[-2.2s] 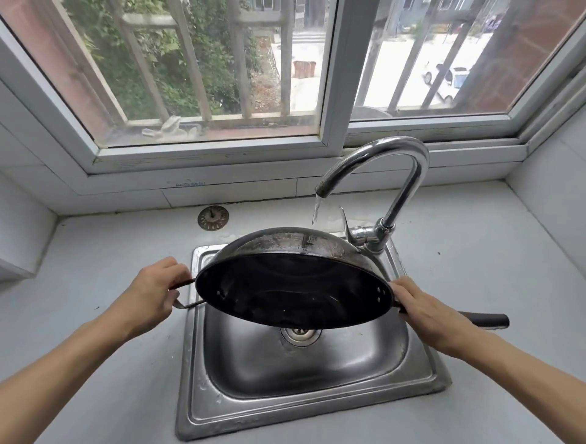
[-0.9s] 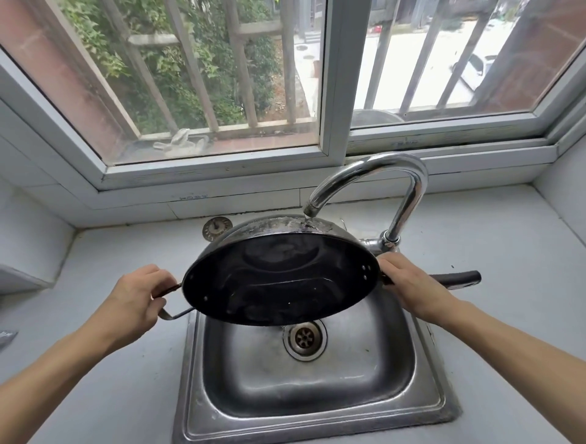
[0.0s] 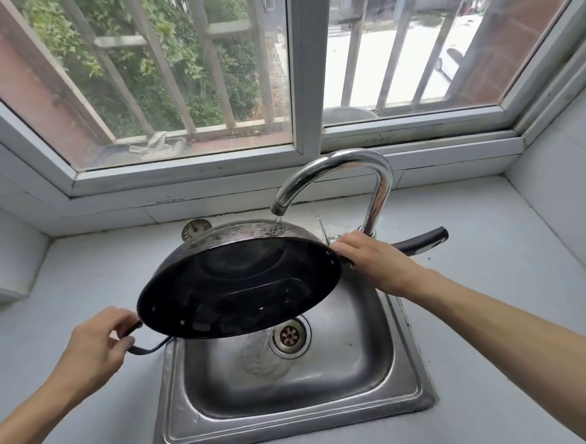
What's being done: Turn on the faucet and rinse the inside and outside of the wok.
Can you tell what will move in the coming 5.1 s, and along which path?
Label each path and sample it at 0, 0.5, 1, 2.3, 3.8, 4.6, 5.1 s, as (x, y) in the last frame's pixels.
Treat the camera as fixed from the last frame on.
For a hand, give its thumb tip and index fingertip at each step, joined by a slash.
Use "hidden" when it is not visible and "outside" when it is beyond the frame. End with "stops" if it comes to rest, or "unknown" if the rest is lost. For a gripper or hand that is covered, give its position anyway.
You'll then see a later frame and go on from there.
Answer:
black wok with long handle: (240, 279) (232, 281) (278, 275) (329, 287) (266, 336) stops
left hand: (126, 346)/(140, 329) (116, 354)/(127, 339) (154, 313)/(167, 305) (201, 270)/(215, 270) (153, 302)/(164, 298) (186, 316)/(181, 302) (185, 316)/(178, 308)
right hand: (360, 260)/(328, 247) (348, 257)/(318, 243) (387, 283)/(367, 263) (435, 347)/(416, 316) (379, 324)/(352, 284) (358, 307)/(346, 275) (310, 254)/(312, 223)

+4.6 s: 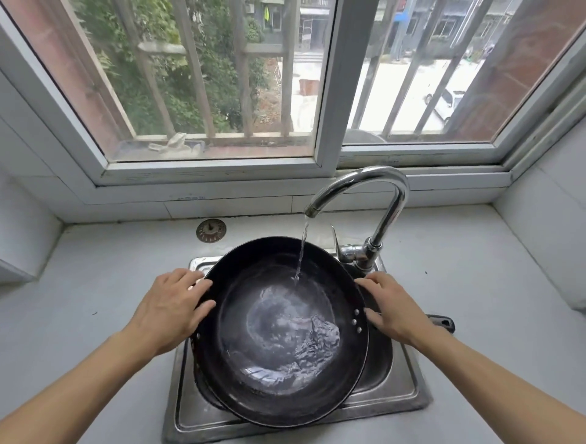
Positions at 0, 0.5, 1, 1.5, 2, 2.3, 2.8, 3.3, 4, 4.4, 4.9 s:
black wok with long handle: (280, 330) (281, 326) (281, 327) (281, 331) (281, 331) (280, 330) (280, 324) (278, 301) (272, 283) (271, 283) (270, 277)
chrome faucet lever: (336, 243) (336, 232) (337, 229) (342, 227) (339, 234) stops
left hand: (211, 304)/(202, 293) (209, 305)/(199, 298) (208, 306)/(199, 298) (194, 325)/(199, 307) (188, 328)/(205, 279) (185, 334)/(212, 273) (178, 348)/(200, 276) (171, 336)/(188, 277) (175, 307)/(179, 265) (176, 302)/(168, 265) (168, 297)/(163, 261)
right hand: (365, 310)/(356, 279) (325, 258)/(328, 230) (330, 254)/(336, 229) (331, 254)/(338, 224) (361, 310)/(353, 272) (387, 325)/(362, 285) (393, 315)/(361, 277) (398, 316)/(368, 275) (387, 307)/(369, 275) (383, 306)/(372, 280) (380, 300)/(370, 278)

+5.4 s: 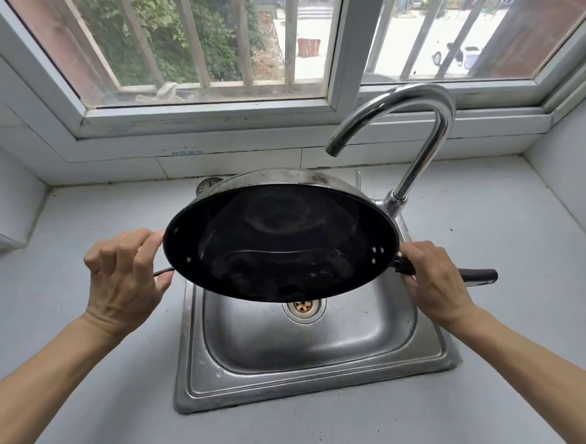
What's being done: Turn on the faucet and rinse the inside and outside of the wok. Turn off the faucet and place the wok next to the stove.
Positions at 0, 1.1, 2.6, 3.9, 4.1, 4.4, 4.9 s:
black wok with long handle: (282, 236) (273, 306) outside outside outside outside outside
left hand: (164, 263)/(153, 228) (113, 353)/(121, 283) outside outside outside outside outside
right hand: (409, 264)/(398, 242) (467, 301)/(451, 281) unknown

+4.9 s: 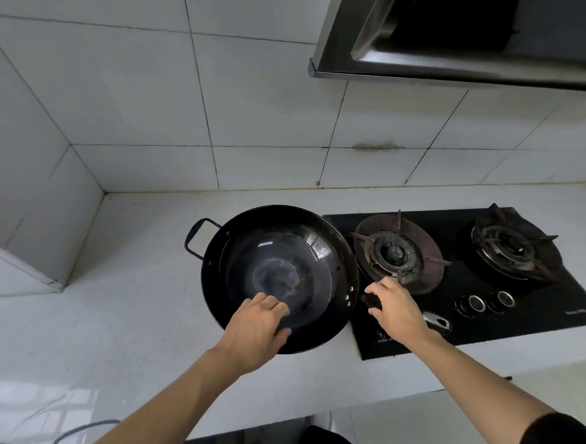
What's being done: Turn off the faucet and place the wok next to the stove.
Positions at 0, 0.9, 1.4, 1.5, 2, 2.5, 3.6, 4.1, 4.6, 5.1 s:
black wok with long handle: (280, 278) (305, 276) (306, 280) (306, 280) (299, 279) (298, 280) (310, 288) (320, 296) stops
left hand: (290, 330)/(288, 315) (285, 353)/(284, 329) (280, 354)/(279, 323) (279, 353)/(278, 322) (277, 354)/(276, 323) (282, 357)/(278, 324) (308, 368)/(305, 362) (332, 376)/(323, 365) (347, 408)/(329, 372) (337, 411)/(323, 375)
right hand: (370, 310)/(366, 290) (338, 385)/(339, 352) (326, 385)/(332, 365) (325, 385)/(331, 368) (324, 387)/(328, 359) (325, 392)/(328, 359) (370, 386)/(360, 356) (358, 400)/(348, 360) (363, 345)/(350, 335) (360, 337)/(353, 339)

